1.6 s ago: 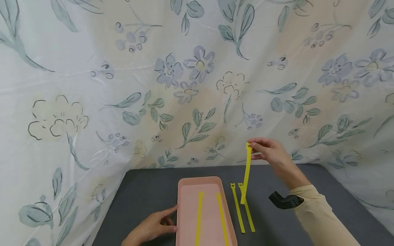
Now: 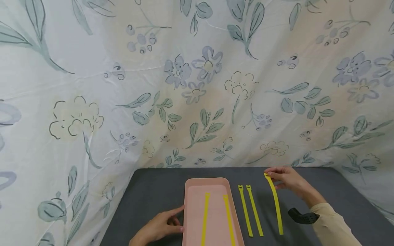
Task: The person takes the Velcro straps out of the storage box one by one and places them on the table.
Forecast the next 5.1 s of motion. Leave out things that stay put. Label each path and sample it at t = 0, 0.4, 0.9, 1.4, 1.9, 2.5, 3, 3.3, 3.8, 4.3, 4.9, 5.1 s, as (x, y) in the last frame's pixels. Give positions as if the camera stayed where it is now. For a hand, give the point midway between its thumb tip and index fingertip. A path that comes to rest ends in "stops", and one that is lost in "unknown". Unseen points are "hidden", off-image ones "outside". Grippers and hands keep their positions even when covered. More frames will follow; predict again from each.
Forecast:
yellow Velcro strap: (276, 203) (270, 209) (265, 211) stops
right hand: (268, 174) (263, 180) (261, 183) (260, 185) (261, 185) (255, 160) (240, 145) (231, 142) (216, 158) (210, 176) (210, 192) (209, 195)

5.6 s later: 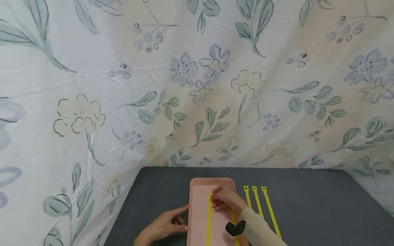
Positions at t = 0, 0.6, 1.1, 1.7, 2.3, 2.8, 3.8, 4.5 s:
yellow Velcro strap: (209, 220) (211, 220) (205, 221) (208, 218) (206, 205) (213, 194) (229, 174) (248, 166)
right hand: (212, 197) (211, 198) (211, 201) (209, 196) (211, 179) (216, 169) (228, 147) (246, 137)

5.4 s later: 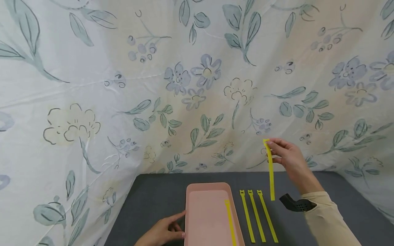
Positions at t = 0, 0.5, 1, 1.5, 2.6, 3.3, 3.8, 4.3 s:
yellow Velcro strap: (272, 169) (284, 185) (282, 199) (281, 206) (277, 211) stops
right hand: (268, 142) (276, 156) (274, 174) (273, 180) (270, 187) stops

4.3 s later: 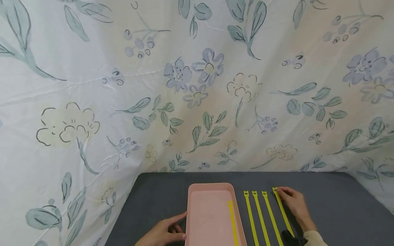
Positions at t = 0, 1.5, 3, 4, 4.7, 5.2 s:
right hand: (279, 189) (281, 172) (245, 134) (227, 162) (226, 185) (226, 188)

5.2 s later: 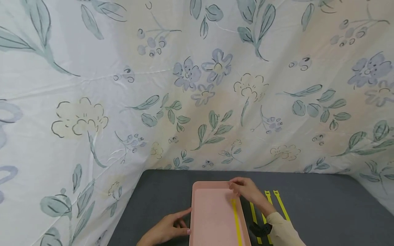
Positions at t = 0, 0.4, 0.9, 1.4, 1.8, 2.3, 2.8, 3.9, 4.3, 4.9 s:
yellow Velcro strap: (237, 223) (237, 223) (238, 225) (236, 224) (235, 221) (235, 221) (234, 222) (221, 224) stops
right hand: (230, 186) (229, 193) (232, 199) (231, 201) (227, 186) (225, 190) (224, 193) (208, 200) (210, 205) (211, 205)

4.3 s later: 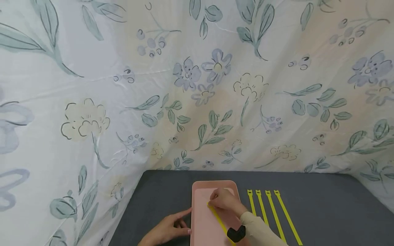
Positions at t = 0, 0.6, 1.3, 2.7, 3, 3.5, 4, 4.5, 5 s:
yellow Velcro strap: (221, 223) (222, 222) (222, 224) (220, 207) (223, 190) (230, 177) (244, 169) (263, 168) (279, 171)
right hand: (210, 205) (211, 205) (213, 209) (218, 179) (222, 171) (232, 156) (247, 145) (259, 142) (273, 142)

